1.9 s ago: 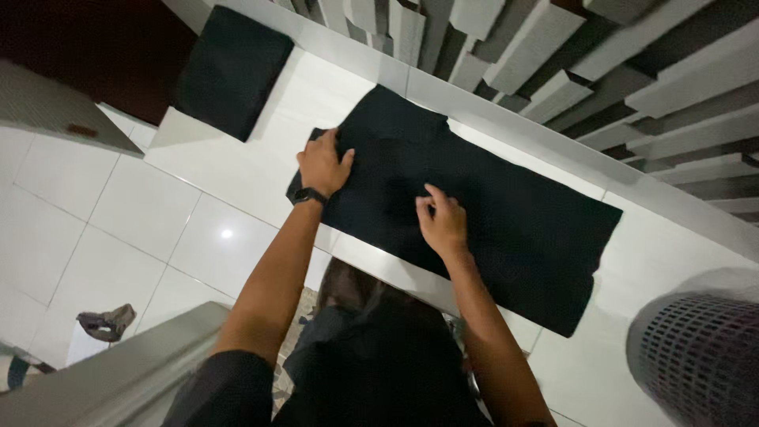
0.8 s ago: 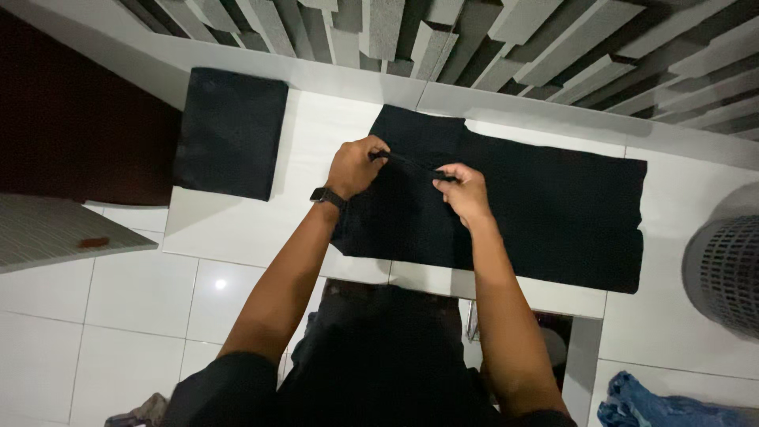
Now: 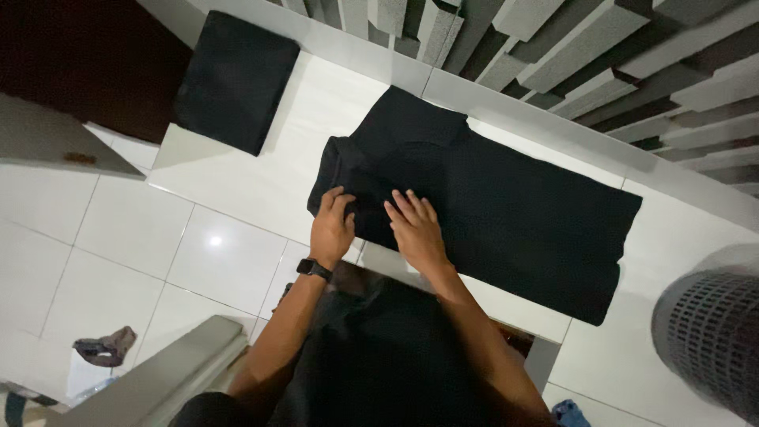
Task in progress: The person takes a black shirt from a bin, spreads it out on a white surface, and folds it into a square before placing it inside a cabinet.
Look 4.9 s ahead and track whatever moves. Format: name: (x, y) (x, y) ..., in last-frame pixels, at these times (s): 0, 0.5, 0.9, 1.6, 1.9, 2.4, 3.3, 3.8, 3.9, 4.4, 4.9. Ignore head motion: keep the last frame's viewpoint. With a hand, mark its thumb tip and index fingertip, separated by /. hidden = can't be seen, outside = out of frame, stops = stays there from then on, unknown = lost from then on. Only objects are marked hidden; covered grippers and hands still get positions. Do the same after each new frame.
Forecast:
black shirt: (474, 208) (477, 205) (482, 207) (483, 210) (489, 207) (496, 209) (472, 210) (456, 196) (445, 191) (451, 196) (454, 191)
left hand: (352, 215)/(354, 197) (337, 218)/(325, 205) (333, 215)/(339, 184) (357, 240)/(368, 226) (360, 259)/(371, 233) (361, 238)/(352, 224) (395, 237)/(395, 200) (382, 237)/(373, 189) (373, 228)/(362, 189) (396, 199)/(393, 192) (405, 199)/(400, 194)
right hand: (393, 220)/(389, 202) (390, 187)/(391, 161) (400, 212)/(406, 205) (406, 226)/(403, 212) (408, 246)/(401, 232) (409, 216)/(406, 204) (419, 240)/(430, 216) (481, 250)/(507, 224) (506, 249)/(537, 230) (521, 250)/(548, 231) (505, 245)/(535, 227)

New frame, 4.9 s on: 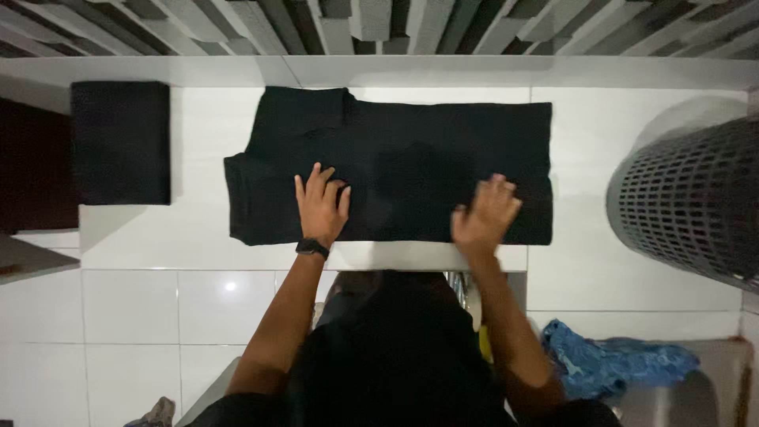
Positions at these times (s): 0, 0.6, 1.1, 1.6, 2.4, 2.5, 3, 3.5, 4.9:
black shirt: (391, 170) (385, 153) (386, 164) (403, 193) (398, 201) (394, 204) (392, 212) (397, 214) (401, 191)
left hand: (345, 191)/(339, 187) (339, 193)/(302, 163) (305, 161)/(283, 144) (297, 156)/(293, 147) (286, 260)/(280, 242) (285, 258)/(277, 249) (274, 246)/(255, 240) (318, 201)/(301, 186) (403, 192)/(388, 165)
right hand: (459, 208)/(483, 182) (527, 190)/(553, 171) (532, 152)/(549, 132) (514, 120)/(511, 108) (530, 205)/(526, 200) (522, 211)/(518, 205) (533, 215)/(527, 209) (502, 204)/(519, 181) (550, 173)/(548, 161)

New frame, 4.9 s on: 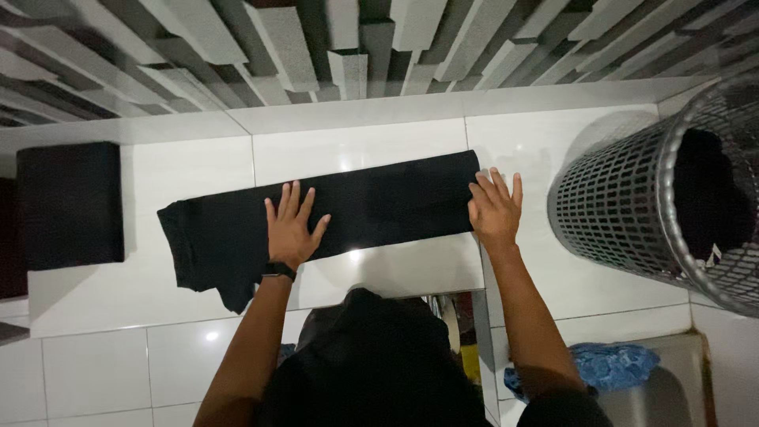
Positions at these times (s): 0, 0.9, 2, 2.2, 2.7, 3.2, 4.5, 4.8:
black shirt: (323, 216) (305, 230) (319, 213) (310, 206) (311, 207) (314, 210) (319, 203) (329, 211)
left hand: (326, 217)/(311, 189) (354, 218)/(327, 187) (209, 271)/(196, 273) (211, 269)/(200, 267) (224, 291)/(215, 265) (214, 290)/(215, 275) (239, 202)/(227, 181) (231, 211)/(220, 189)
right hand: (475, 198)/(473, 187) (437, 173)/(463, 153) (321, 242)/(321, 238) (264, 262)/(260, 249) (264, 255)/(262, 248) (281, 268)/(271, 257) (253, 205)/(249, 177) (258, 221)/(267, 183)

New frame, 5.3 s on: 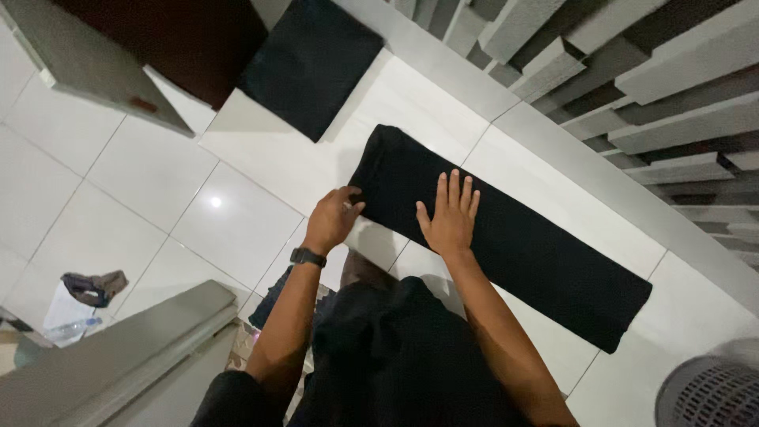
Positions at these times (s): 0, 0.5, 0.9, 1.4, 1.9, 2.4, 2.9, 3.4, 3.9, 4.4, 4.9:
black shirt: (496, 235) (498, 239) (503, 245) (469, 227) (458, 223) (456, 223) (419, 224) (417, 223) (432, 226) (440, 228) (452, 229)
left hand: (360, 203)/(354, 187) (364, 202)/(348, 181) (362, 203)/(353, 180) (430, 215)/(424, 183) (436, 210)/(422, 179) (459, 225)/(450, 190) (494, 246)/(490, 212) (480, 258)/(500, 241) (482, 254)/(504, 243) (488, 233)/(491, 209) (494, 242)/(487, 203)
right hand: (419, 204)/(443, 175) (423, 208)/(448, 179) (476, 216)/(503, 196) (512, 250)/(538, 237) (522, 239)/(548, 229) (577, 252)/(610, 246) (543, 264)/(567, 265) (551, 275)/(575, 253) (572, 283)/(569, 273) (492, 248)/(508, 226) (548, 254)/(588, 245)

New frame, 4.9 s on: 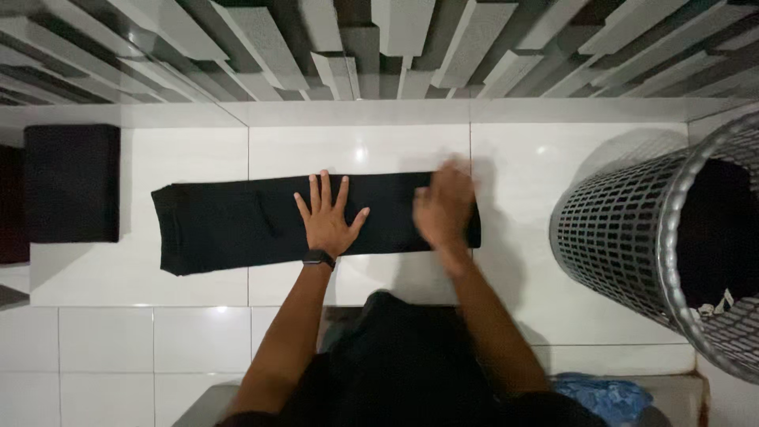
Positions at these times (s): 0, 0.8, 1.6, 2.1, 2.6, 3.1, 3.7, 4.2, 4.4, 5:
black shirt: (315, 218) (283, 240) (250, 228) (278, 219) (287, 215) (287, 217) (284, 221) (283, 225) (282, 225) (289, 226)
left hand: (366, 207)/(341, 175) (394, 225)/(374, 192) (277, 219)/(291, 202) (307, 221)/(294, 198) (309, 221)/(291, 201) (310, 220)/(305, 194) (317, 218)/(297, 187) (320, 216)/(300, 186) (320, 216)/(295, 187) (325, 222)/(304, 190)
right hand: (421, 190)/(447, 161) (421, 210)/(440, 203) (316, 224)/(325, 204) (338, 222)/(352, 191) (343, 223)/(346, 191) (340, 225)/(345, 195) (381, 194)/(390, 169) (377, 189)/(375, 183) (369, 188)/(370, 171) (402, 207)/(413, 183)

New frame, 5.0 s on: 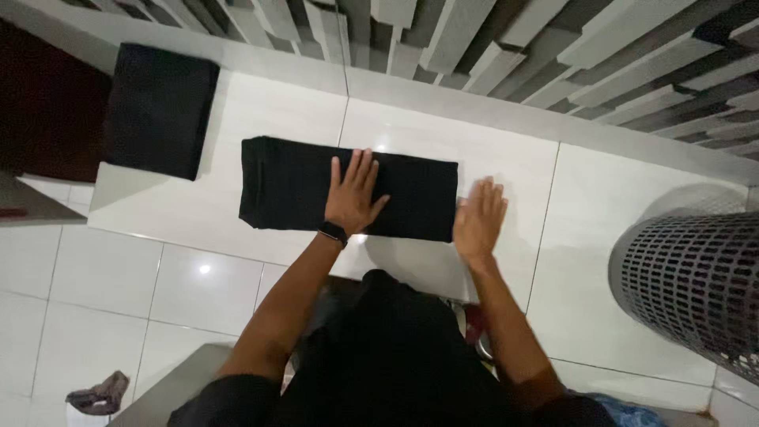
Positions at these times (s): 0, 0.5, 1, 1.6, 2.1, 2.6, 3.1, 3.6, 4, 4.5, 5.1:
black shirt: (349, 191) (352, 182) (357, 184) (314, 184) (329, 179) (333, 181) (342, 176) (374, 182) (381, 182) (373, 182) (322, 187)
left hand: (386, 197)/(373, 161) (399, 206)/(389, 168) (395, 196)/(386, 163) (332, 170)/(353, 159) (290, 161)/(323, 153) (266, 149)/(299, 142) (319, 185)/(319, 155) (396, 209)/(375, 175) (381, 200)/(361, 169) (339, 174)/(314, 152) (347, 248)/(349, 209)
right hand: (462, 203)/(478, 184) (447, 197)/(466, 179) (458, 182)/(462, 194) (335, 176)/(346, 178) (345, 194)/(369, 166) (341, 189)/(364, 167) (362, 187)/(370, 164) (366, 215)/(358, 184) (378, 202)/(377, 167) (364, 204)/(365, 170) (404, 229)/(416, 205)

